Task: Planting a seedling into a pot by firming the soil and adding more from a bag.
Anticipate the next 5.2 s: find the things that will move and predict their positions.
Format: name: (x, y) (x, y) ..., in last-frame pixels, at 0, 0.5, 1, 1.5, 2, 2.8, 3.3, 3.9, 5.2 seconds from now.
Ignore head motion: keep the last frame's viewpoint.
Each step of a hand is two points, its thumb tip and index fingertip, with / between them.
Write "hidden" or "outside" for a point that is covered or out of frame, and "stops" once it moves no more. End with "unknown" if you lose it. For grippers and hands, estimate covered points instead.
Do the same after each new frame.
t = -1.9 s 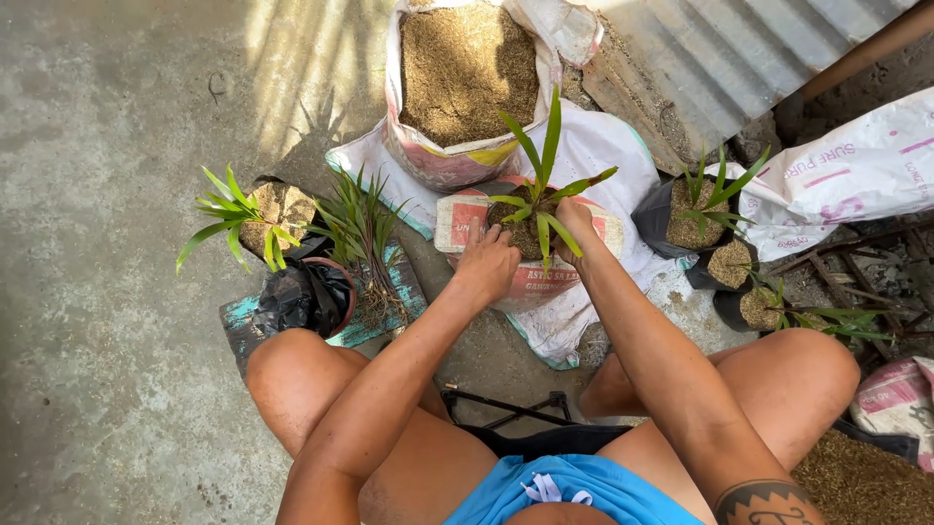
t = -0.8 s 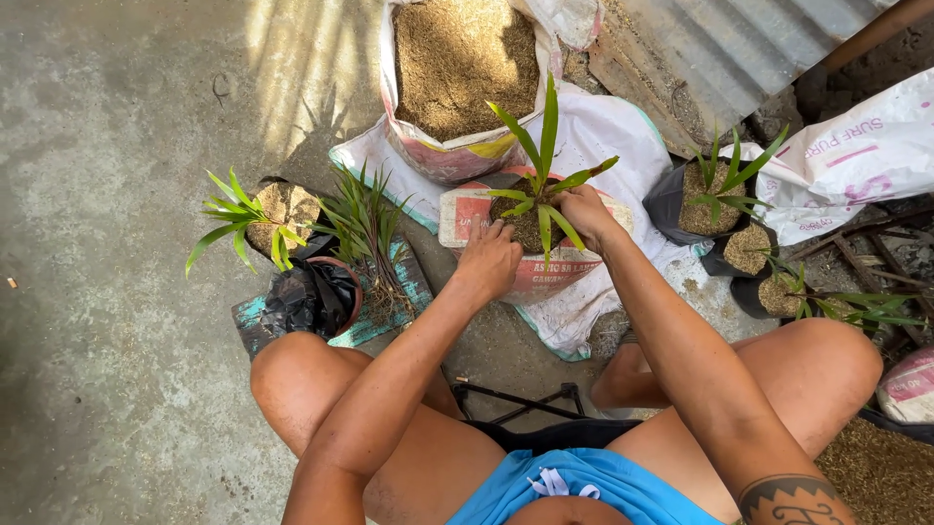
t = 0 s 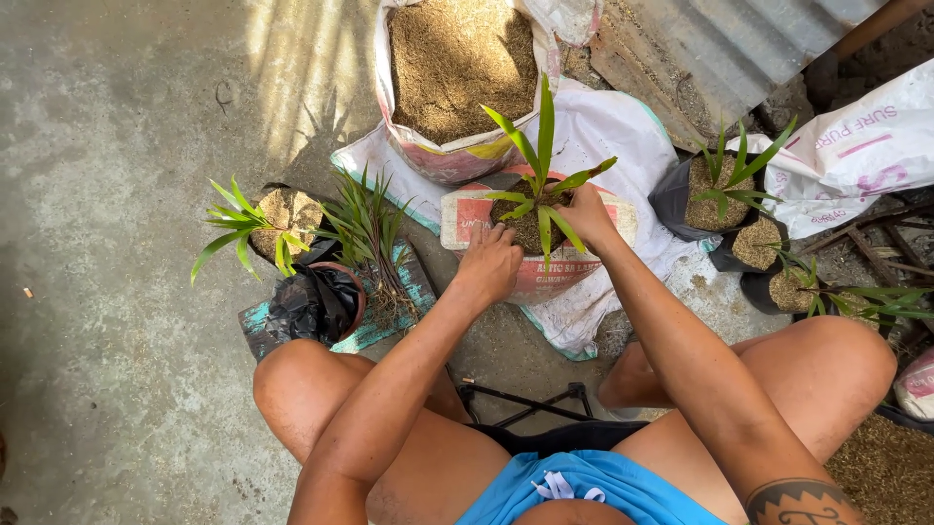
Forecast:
left hand: (510, 273)/(513, 260) (510, 274)/(514, 261) (517, 272)/(525, 259) (515, 283)/(525, 269) (515, 284)/(523, 271) (513, 281)/(523, 274) (525, 291)/(538, 274) (517, 290)/(530, 275) (517, 298)/(530, 269)
right hand: (551, 205)/(539, 187) (556, 201)/(550, 194) (557, 210)/(526, 183) (572, 227)/(550, 216) (535, 234)/(524, 228) (540, 211)/(539, 205) (536, 221)/(532, 224) (537, 212)/(526, 233) (532, 198)/(527, 206)

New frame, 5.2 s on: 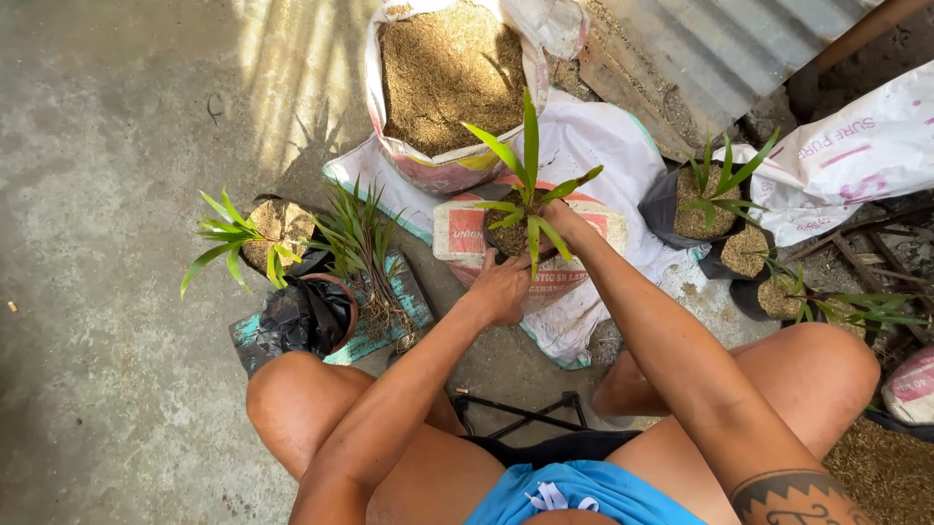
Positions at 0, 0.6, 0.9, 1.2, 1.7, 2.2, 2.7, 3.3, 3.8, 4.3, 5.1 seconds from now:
left hand: (514, 306)/(527, 277) (517, 309)/(531, 276) (516, 306)/(527, 279) (514, 301)/(527, 273) (503, 284)/(517, 270) (491, 244)/(497, 233) (493, 231)/(498, 216) (510, 266)/(509, 233) (511, 267)/(503, 235) (505, 271)/(501, 246) (502, 269)/(501, 254)
right hand: (529, 206)/(524, 214) (522, 205)/(518, 208) (522, 201)/(519, 201) (529, 201)/(525, 200) (540, 194)/(530, 195) (535, 225)/(527, 219) (519, 241)/(510, 219) (524, 81)/(523, 65) (395, 97)/(392, 78) (477, 51)/(468, 55) (469, 37)/(471, 55)

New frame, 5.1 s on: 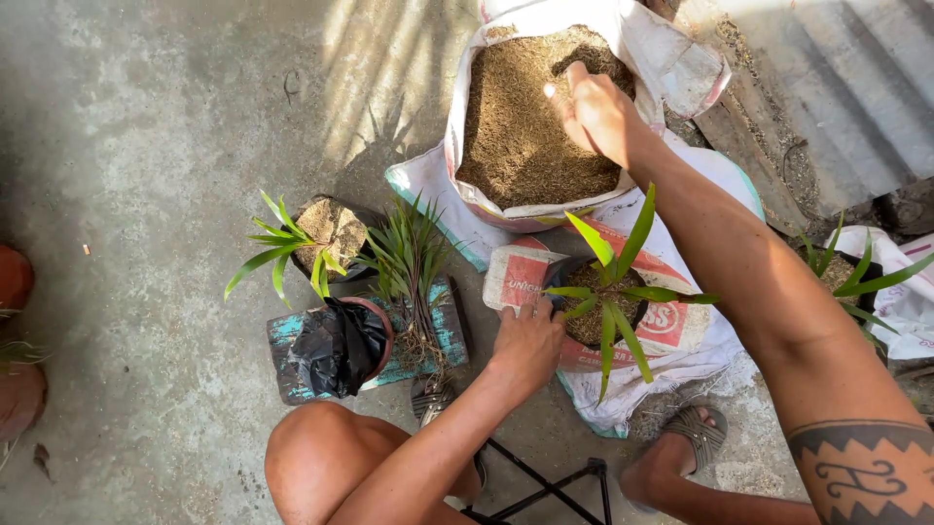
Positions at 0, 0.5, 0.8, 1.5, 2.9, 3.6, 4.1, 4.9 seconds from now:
right hand: (568, 80)/(567, 99) (546, 174)/(549, 112) (549, 155)/(546, 115) (556, 85)/(578, 39) (571, 132)/(572, 112) (553, 97)/(573, 39) (551, 101)/(558, 89) (569, 130)/(546, 101)

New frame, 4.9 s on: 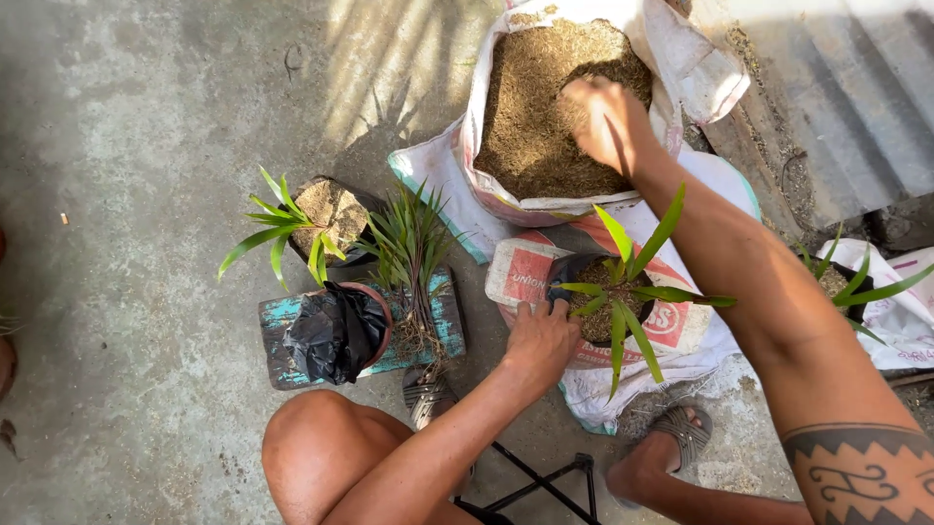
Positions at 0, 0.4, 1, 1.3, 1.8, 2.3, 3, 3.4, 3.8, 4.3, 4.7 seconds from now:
left hand: (558, 347)/(567, 331) (557, 347)/(568, 330) (556, 346)/(566, 331) (559, 341)/(563, 336) (564, 341)/(564, 331) (553, 331)/(570, 313) (573, 325)/(559, 313) (582, 323)/(568, 306) (580, 310)/(564, 282) (563, 322)/(565, 281) (566, 322)/(568, 278)
right hand: (587, 125)/(567, 94) (589, 108)/(574, 42) (565, 132)/(564, 94) (591, 152)/(592, 143) (606, 103)/(608, 97) (644, 86)/(652, 99) (651, 281)/(638, 287) (628, 282)/(619, 294) (638, 274)/(632, 282) (632, 295)/(631, 274) (608, 333)/(605, 316)

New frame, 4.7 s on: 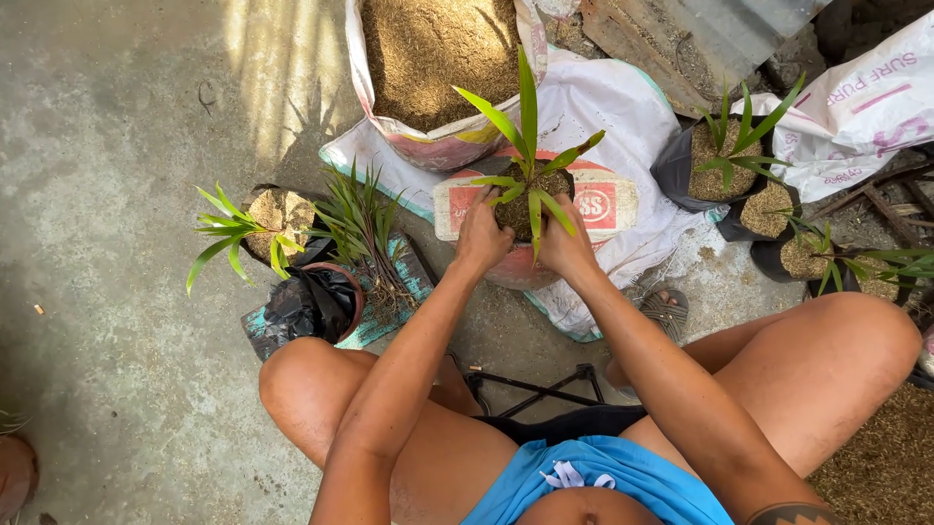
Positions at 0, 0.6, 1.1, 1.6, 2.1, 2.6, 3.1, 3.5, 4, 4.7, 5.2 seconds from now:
right hand: (539, 222)/(534, 211) (512, 223)/(498, 203) (556, 181)/(544, 173) (554, 203)/(535, 194) (534, 210)/(520, 203) (517, 223)/(507, 211) (535, 203)/(534, 208) (538, 188)/(530, 207) (529, 212)/(531, 217) (551, 198)/(539, 194) (519, 222)/(513, 196)

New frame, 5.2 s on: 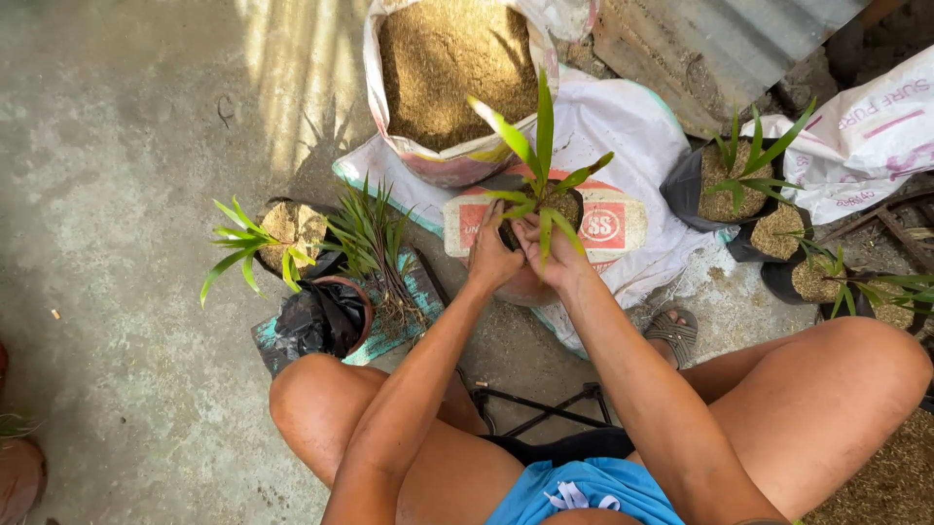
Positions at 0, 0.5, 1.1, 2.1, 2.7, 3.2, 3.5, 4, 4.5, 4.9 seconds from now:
left hand: (516, 249)/(504, 198) (518, 249)/(504, 197) (519, 250)/(504, 198) (511, 242)/(504, 197) (506, 239)/(505, 194) (504, 242)/(504, 201) (502, 239)/(518, 206) stops
right hand: (528, 236)/(522, 209) (562, 215)/(561, 191) (548, 200)/(538, 189) (577, 186)/(563, 190) (516, 213)/(511, 212) (583, 224)/(576, 217) (552, 81)/(551, 77) (442, 114)/(427, 65) (461, 98)/(472, 81) (496, 62)/(490, 65)

